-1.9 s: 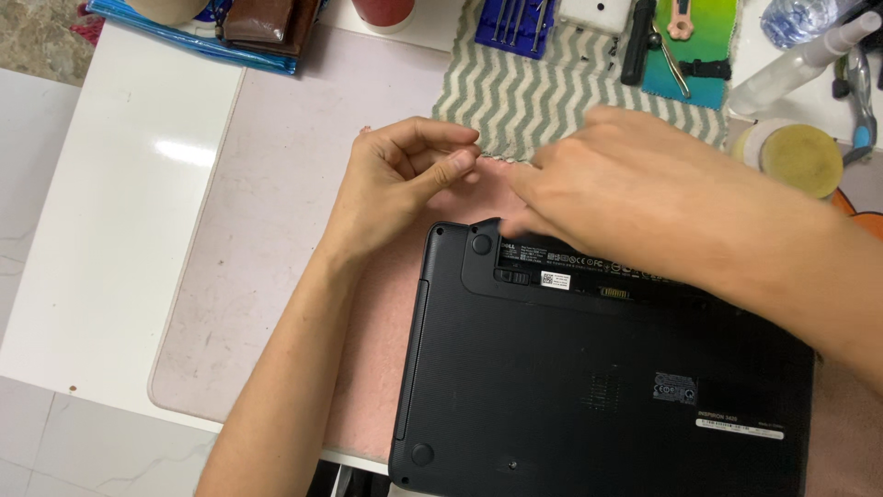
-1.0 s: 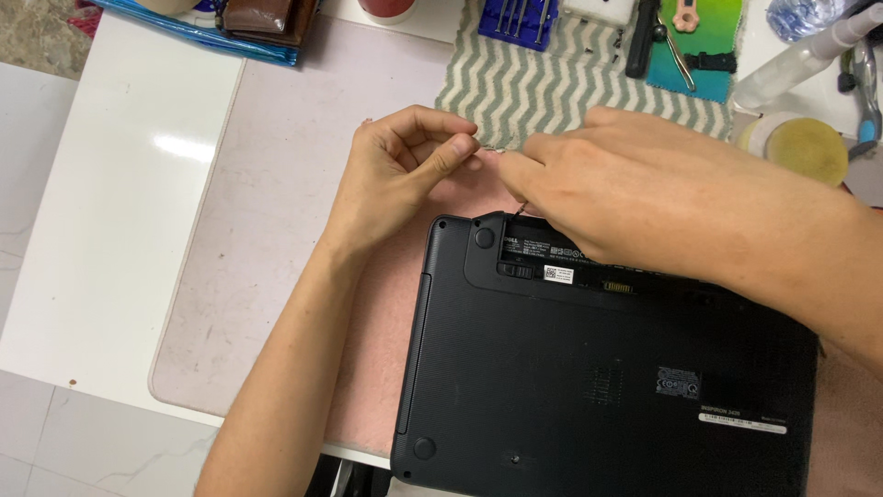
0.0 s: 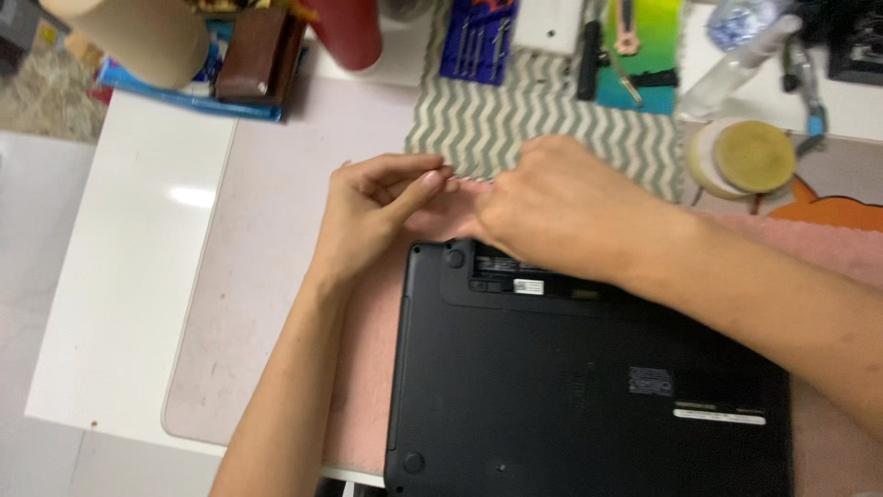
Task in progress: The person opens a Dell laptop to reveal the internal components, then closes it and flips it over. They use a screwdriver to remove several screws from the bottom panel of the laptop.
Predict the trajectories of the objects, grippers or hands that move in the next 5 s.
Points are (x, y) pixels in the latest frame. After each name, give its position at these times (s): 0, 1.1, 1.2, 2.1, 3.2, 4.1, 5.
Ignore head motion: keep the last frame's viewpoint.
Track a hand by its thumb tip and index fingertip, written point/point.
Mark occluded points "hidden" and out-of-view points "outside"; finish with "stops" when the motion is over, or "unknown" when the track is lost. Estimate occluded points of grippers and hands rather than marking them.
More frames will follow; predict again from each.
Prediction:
small silver precision screwdriver: hidden (581, 224) (680, 208) (810, 253) (770, 238) hidden hidden
left hand: (441, 187)/(444, 168) (502, 232)/(482, 220) (560, 254)/(539, 251) (712, 286)/(713, 274) (646, 266)/(731, 217) stops
right hand: (466, 243)/(529, 239) (588, 228)/(608, 220) (694, 214)/(695, 225) (788, 270)/(796, 251) (755, 256)/(756, 239) (708, 262)/(759, 241) (720, 259)/(762, 249)

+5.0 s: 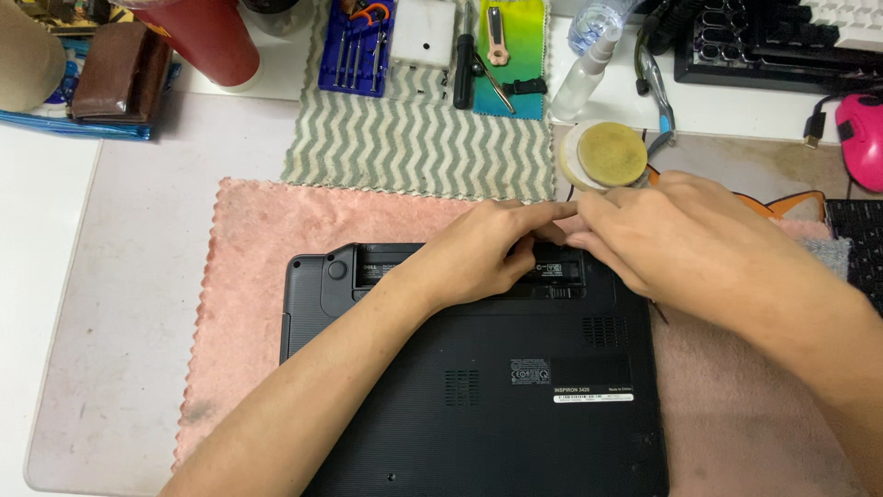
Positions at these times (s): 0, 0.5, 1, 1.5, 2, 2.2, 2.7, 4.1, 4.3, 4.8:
small silver precision screwdriver: hidden (579, 238) (578, 238) (576, 238) (579, 235) hidden hidden (704, 261) (716, 276) (715, 291)
left hand: (519, 257)/(584, 215) (516, 257)/(570, 231) (514, 257)/(567, 232) (517, 259)/(573, 223) (518, 257)/(575, 218) (519, 254)/(578, 206) (521, 253)/(577, 209) (413, 96)/(403, 119) (418, 98)/(403, 109) (425, 92)/(396, 82)
right hand: (582, 248)/(616, 236) (603, 241)/(609, 237) (598, 243)/(599, 238) (582, 258)/(596, 235) (577, 257)/(599, 232) (575, 249)/(595, 241) (570, 248)/(613, 245) (718, 290)/(705, 262) (726, 303)/(712, 273) (734, 317)/(715, 285)

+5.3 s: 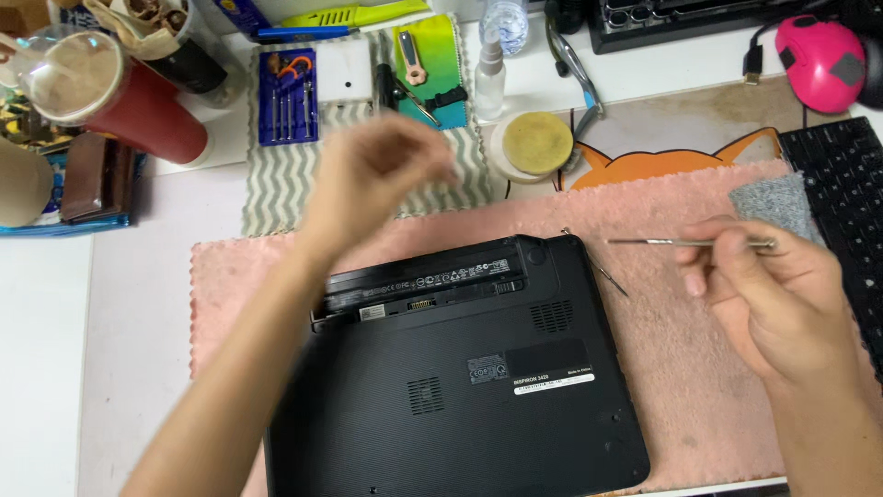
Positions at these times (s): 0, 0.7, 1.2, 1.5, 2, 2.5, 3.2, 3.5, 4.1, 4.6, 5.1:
small silver precision screwdriver: (693, 243) (652, 258) (644, 252) (648, 243) (647, 236) (623, 219) (603, 213) hidden hidden hidden hidden
left hand: (445, 164)/(449, 161) (604, 314)/(569, 281) (607, 303)/(576, 277) (611, 293)/(580, 274) (609, 287)/(589, 271) (585, 283)/(589, 250) (579, 286)/(573, 245) (576, 287)/(560, 245) (578, 289)/(565, 247) (577, 288)/(569, 244) (554, 270)/(546, 238)
right hand: (722, 249)/(698, 241) (633, 264)/(636, 259) (620, 261)/(630, 255) (625, 250)/(648, 246) (626, 242)/(645, 236) (612, 225)/(627, 215) (586, 228)/(607, 223) (565, 239)/(631, 233) (589, 238)/(608, 234) (610, 244)/(617, 234) (603, 244)/(612, 237)

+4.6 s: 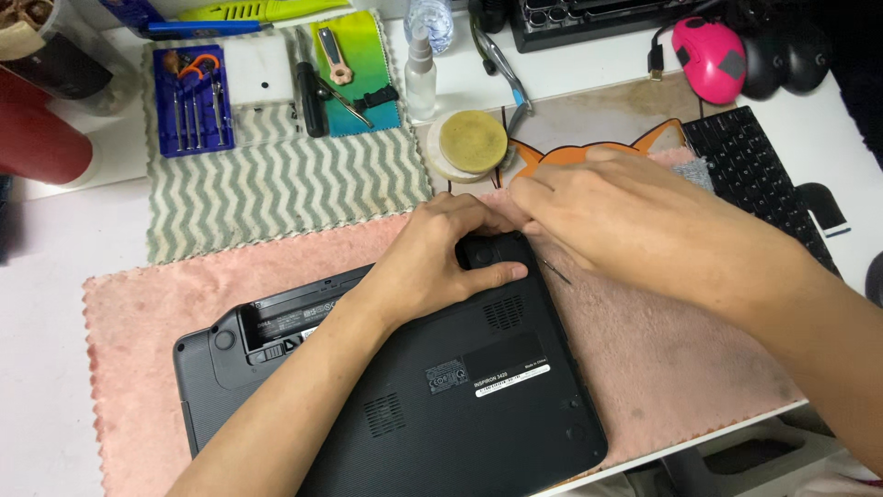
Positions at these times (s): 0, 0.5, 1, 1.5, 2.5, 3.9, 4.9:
small silver precision screwdriver: hidden hidden hidden (527, 227) (615, 299) (677, 442) (638, 428)
left hand: (525, 282)/(513, 240) (502, 267)/(491, 235) (297, 143)/(285, 125) (269, 147)/(280, 165) (500, 373)/(512, 347) (599, 476)/(606, 444) (559, 454)/(598, 404)
right hand: (551, 236)/(557, 226) (544, 237)/(553, 229) (530, 238)/(558, 225) (531, 247)/(559, 227) (591, 307)/(616, 277) (659, 440)/(689, 417) (621, 431)/(634, 429)

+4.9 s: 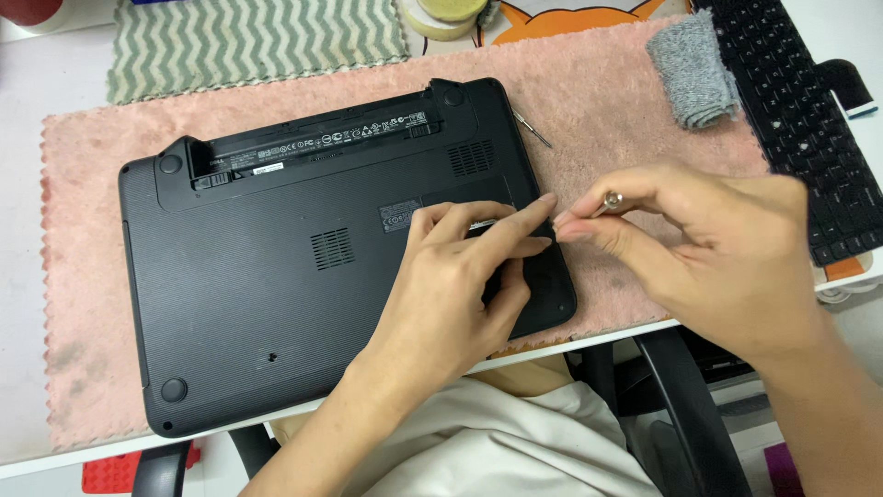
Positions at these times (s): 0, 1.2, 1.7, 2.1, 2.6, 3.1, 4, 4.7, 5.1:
small silver precision screwdriver: (590, 214) (577, 222) (545, 251) (547, 248) (550, 244) hidden hidden (575, 240) (649, 227)
left hand: (511, 280)/(552, 205) (512, 272)/(534, 233) (517, 278)/(524, 269) (517, 277)/(524, 270) (515, 277)/(524, 269) (315, 155)/(322, 138) outside outside outside/(259, 10)
right hand: (571, 221)/(586, 215) (545, 249)/(587, 231) (569, 254)/(597, 249) (546, 267)/(601, 240) (550, 268)/(601, 243) (541, 265)/(619, 263) (586, 273)/(598, 291) (596, 258)/(611, 259) (658, 240)/(655, 240)

